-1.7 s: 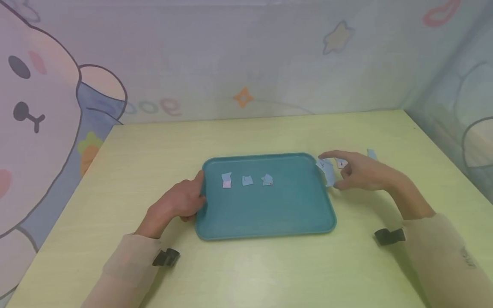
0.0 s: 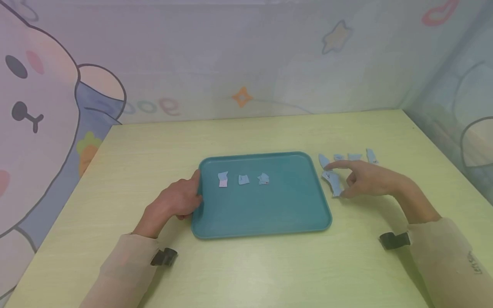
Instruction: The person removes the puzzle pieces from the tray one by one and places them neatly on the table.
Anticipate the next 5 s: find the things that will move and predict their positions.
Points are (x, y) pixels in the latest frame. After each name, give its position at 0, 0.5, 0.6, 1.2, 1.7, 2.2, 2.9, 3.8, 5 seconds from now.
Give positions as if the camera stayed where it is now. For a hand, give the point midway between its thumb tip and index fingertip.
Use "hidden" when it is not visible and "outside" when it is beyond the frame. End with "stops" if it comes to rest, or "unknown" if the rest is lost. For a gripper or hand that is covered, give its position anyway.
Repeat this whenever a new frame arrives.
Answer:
right hand: (326, 182) (327, 182) (327, 182) (327, 182) (327, 182) (326, 183) (326, 184) (310, 172) (266, 176)

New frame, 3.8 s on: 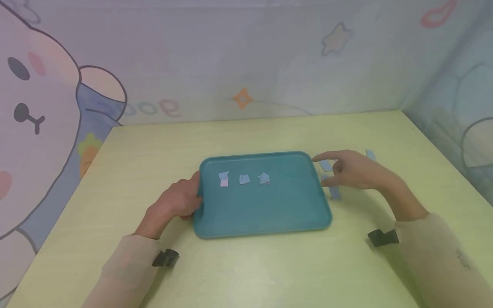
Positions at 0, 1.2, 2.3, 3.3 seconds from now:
star-shaped light blue puzzle piece: (264, 178) (264, 178) (265, 181) (280, 176)
right hand: (311, 173) (266, 177) (264, 178) (277, 175)

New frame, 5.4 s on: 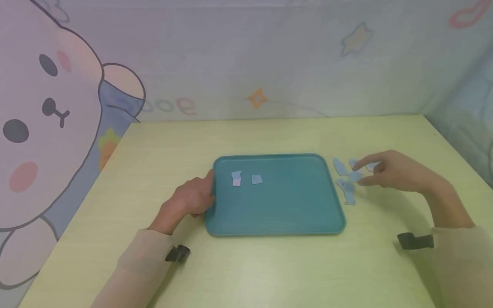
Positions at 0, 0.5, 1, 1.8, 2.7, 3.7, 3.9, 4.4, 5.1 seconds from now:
star-shaped light blue puzzle piece: (355, 176) (361, 181) (366, 186) (366, 189) stops
right hand: (346, 176) (352, 180) (358, 185) (357, 188) (348, 178) (322, 169) (319, 169) (310, 167) (299, 169)

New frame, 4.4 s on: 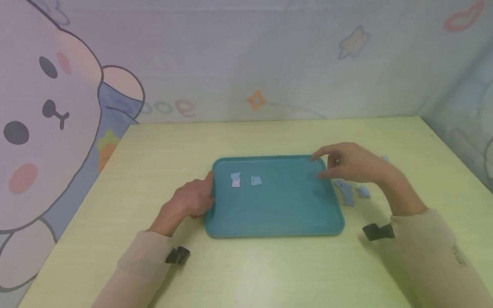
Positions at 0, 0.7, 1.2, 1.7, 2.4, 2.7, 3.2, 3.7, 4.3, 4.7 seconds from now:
square light blue puzzle piece: (256, 181) (256, 181) (256, 181) (256, 181) (256, 181) (256, 181) (256, 181) (257, 180) (267, 176) (277, 175)
right hand: (308, 168) (298, 170) (289, 172) (281, 175) (264, 174) (260, 178) (257, 179) (259, 178) (269, 173) (279, 173)

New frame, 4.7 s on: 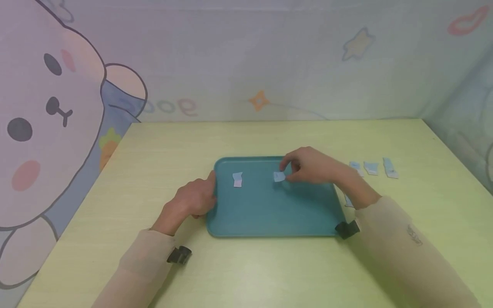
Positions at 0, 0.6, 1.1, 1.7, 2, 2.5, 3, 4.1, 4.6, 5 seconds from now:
square light blue puzzle piece: (279, 176) (295, 179) (313, 180) (331, 180) (347, 178) (365, 177) (378, 181) (381, 189) stops
right hand: (281, 174) (296, 177) (312, 178) (329, 178) (343, 176) (359, 175) (372, 180) (373, 186) (353, 169) (323, 159)

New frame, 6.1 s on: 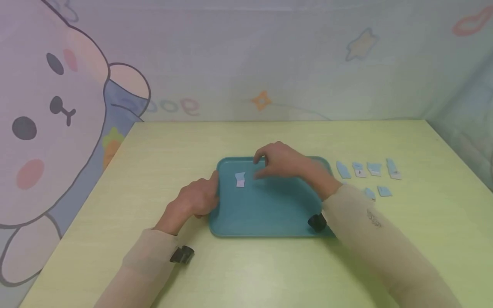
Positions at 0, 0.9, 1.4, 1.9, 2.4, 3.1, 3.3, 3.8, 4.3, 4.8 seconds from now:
blue and pink puzzle piece: (240, 180) (240, 180) (240, 180) (245, 178) (256, 177) (280, 178) (285, 180) (301, 181) (312, 183) (337, 176)
right hand: (253, 171) (243, 179) (243, 180) (247, 177) (258, 177) (281, 178) (286, 179) (301, 182) (312, 183) (332, 177)

